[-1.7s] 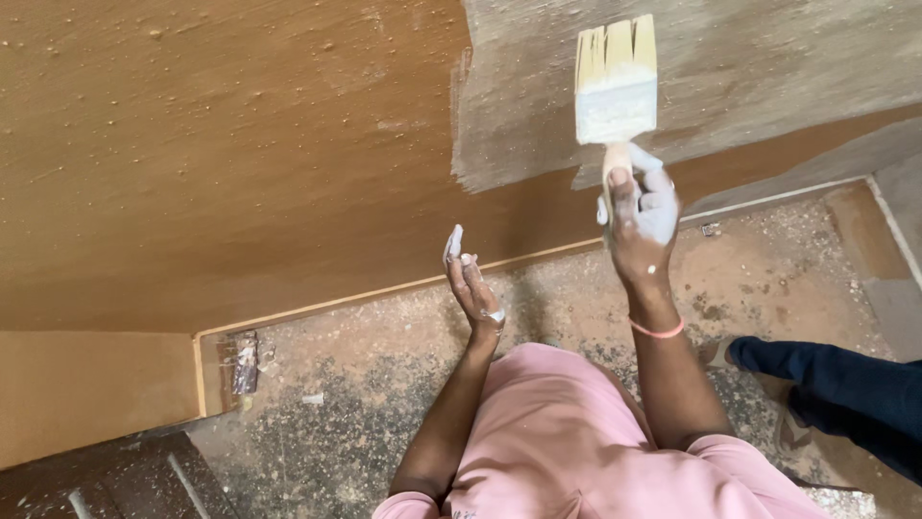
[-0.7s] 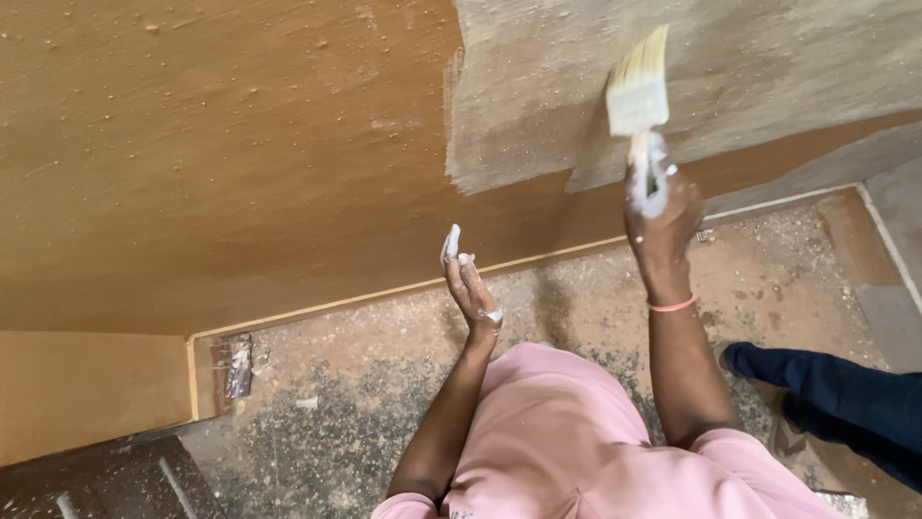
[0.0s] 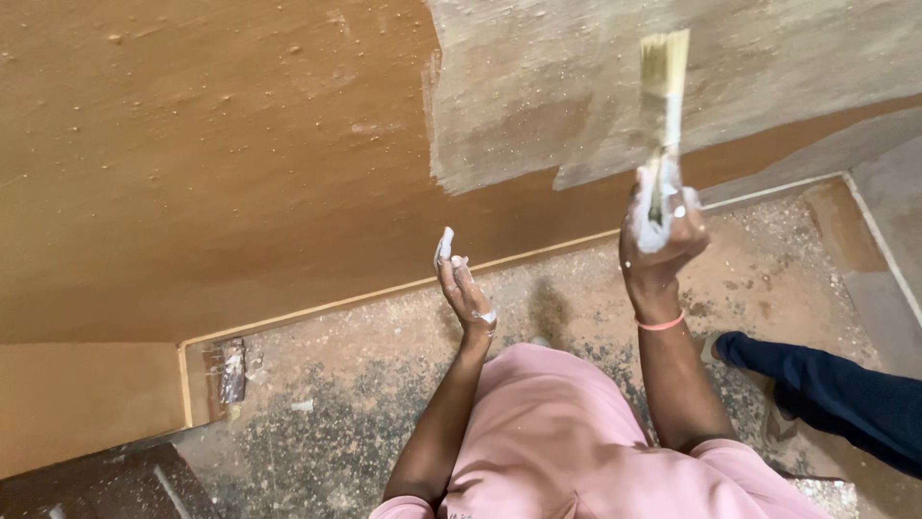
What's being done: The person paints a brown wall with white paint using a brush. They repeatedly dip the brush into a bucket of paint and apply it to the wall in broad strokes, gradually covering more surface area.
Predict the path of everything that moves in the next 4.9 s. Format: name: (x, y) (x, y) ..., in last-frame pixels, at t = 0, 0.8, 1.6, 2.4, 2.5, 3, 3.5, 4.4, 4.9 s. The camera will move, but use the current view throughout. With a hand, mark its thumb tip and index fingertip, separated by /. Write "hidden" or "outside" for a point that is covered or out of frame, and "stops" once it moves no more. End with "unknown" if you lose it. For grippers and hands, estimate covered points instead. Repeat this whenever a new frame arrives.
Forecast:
wide paintbrush with pale bristles: (663, 115) (672, 112) (672, 298) outside outside outside outside (671, 276) (501, 236)
left hand: (456, 260)/(448, 231) (463, 261)/(458, 236) (500, 252)/(501, 228) (599, 284)/(608, 268) (591, 286)/(600, 269) (542, 268)/(550, 252) (532, 274)/(542, 262) (509, 264)/(517, 247) (457, 261)/(454, 243)
right hand: (644, 182)/(660, 169) (655, 180)/(675, 159) (666, 329)/(680, 322) outside outside outside outside (656, 333)/(661, 316) (524, 263)/(515, 257)

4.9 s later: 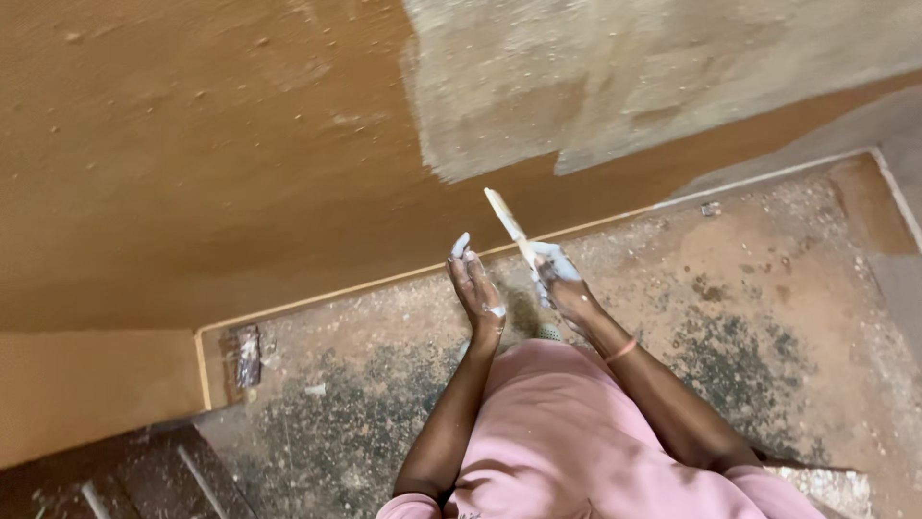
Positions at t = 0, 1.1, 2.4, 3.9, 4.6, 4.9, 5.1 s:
wide paintbrush with pale bristles: (514, 231) (595, 198) (589, 197) (493, 233) (567, 199) (509, 214) (595, 183)
left hand: (469, 256)/(466, 238) (452, 252)/(448, 235) (460, 257)/(453, 240) (455, 278)/(452, 259) (458, 272)/(455, 255) (457, 278)/(451, 260) (457, 281)/(449, 263)
right hand: (538, 258)/(529, 251) (602, 232)/(587, 230) (594, 226)/(581, 223) (512, 244)/(506, 237) (566, 231)/(560, 225) (532, 239)/(525, 229) (589, 215)/(584, 208)

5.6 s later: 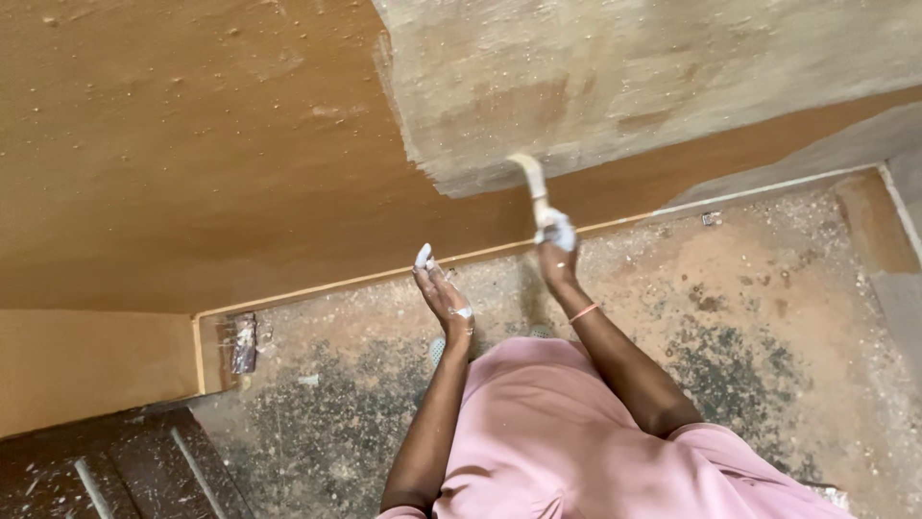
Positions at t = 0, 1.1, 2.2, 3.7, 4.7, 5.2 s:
wide paintbrush with pale bristles: (537, 187) (463, 226) (525, 205) (614, 170) (458, 216) (558, 169)
left hand: (430, 264)/(425, 247) (398, 247)/(405, 231) (421, 244)/(423, 228) (435, 247)/(438, 231) (426, 250)/(430, 234) (424, 254)/(426, 238)
right hand: (545, 222)/(541, 218) (483, 254)/(479, 248) (535, 227)/(529, 229) (604, 202)/(600, 198) (488, 239)/(482, 227) (554, 212)/(551, 210)

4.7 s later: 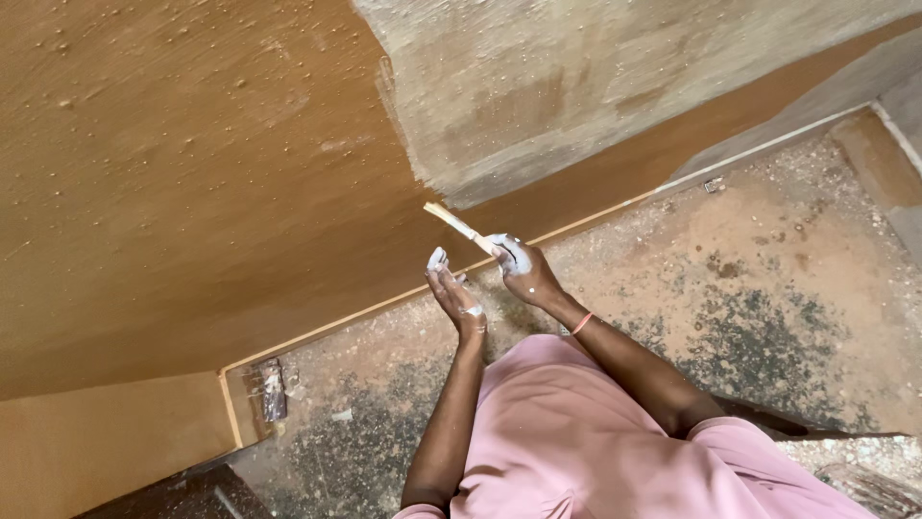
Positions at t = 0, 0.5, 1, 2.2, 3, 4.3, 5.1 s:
wide paintbrush with pale bristles: (465, 231) (556, 169) (561, 153) (441, 204) (439, 199) (504, 182) (606, 87)
left hand: (438, 268)/(439, 252) (437, 273)/(436, 257) (433, 274)/(433, 257) (386, 246)/(364, 217) (409, 278)/(390, 242) (430, 274)/(413, 239) (421, 275)/(408, 243)
right hand: (498, 248)/(490, 237) (559, 211)/(556, 210) (566, 198)/(563, 191) (480, 227)/(471, 219) (475, 230)/(468, 223) (534, 220)/(529, 213) (591, 149)/(593, 146)

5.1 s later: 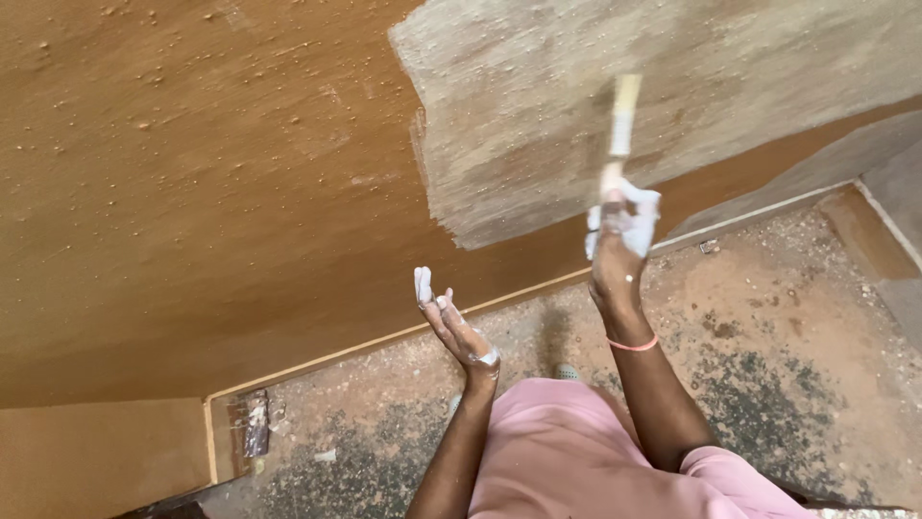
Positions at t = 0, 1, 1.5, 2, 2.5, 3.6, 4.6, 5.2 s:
wide paintbrush with pale bristles: (619, 140) (443, 232) (556, 140) (647, 107) (413, 167) (449, 203) (451, 134) (451, 250)
left hand: (438, 302)/(426, 270) (407, 282)/(397, 250) (418, 280)/(410, 248) (413, 303)/(405, 272) (413, 310)/(405, 280) (414, 315)/(410, 286) (416, 321)/(412, 293) (412, 323)/(407, 294)
right hand: (604, 193)/(605, 191) (490, 261)/(481, 255) (564, 210)/(570, 200) (629, 181)/(617, 180) (469, 227)/(461, 221) (477, 255)/(474, 233) (467, 231)/(482, 207) (484, 301)/(478, 273)

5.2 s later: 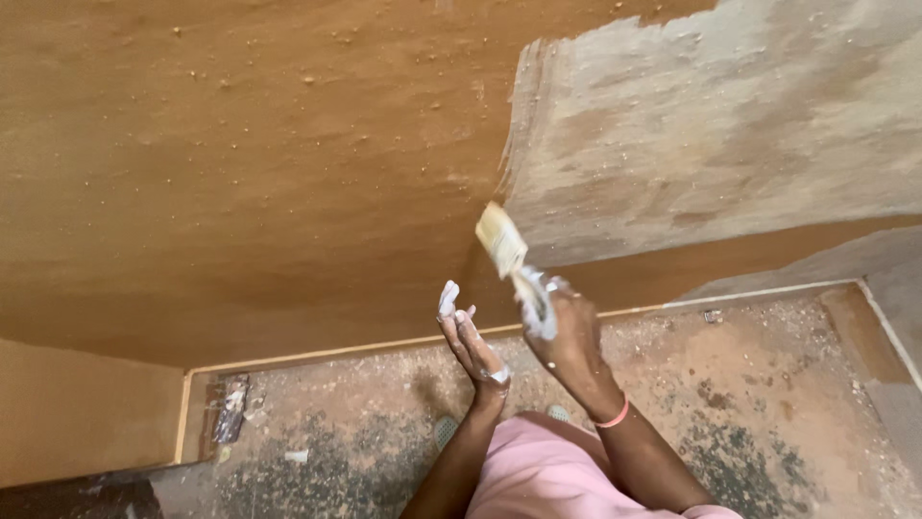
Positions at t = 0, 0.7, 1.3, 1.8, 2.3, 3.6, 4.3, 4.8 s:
wide paintbrush with pale bristles: (509, 254) (477, 271) (507, 251) (525, 261) (471, 300) (769, 517) outside outside
left hand: (458, 316)/(455, 288) (449, 318)/(445, 288) (449, 317)/(447, 289) (443, 320)/(442, 290) (426, 322)/(426, 293) (570, 401)/(569, 377) outside outside
right hand: (531, 308)/(530, 280) (491, 306)/(493, 285) (508, 294)/(514, 275) (520, 309)/(529, 296) (487, 326)/(489, 315) outside outside outside

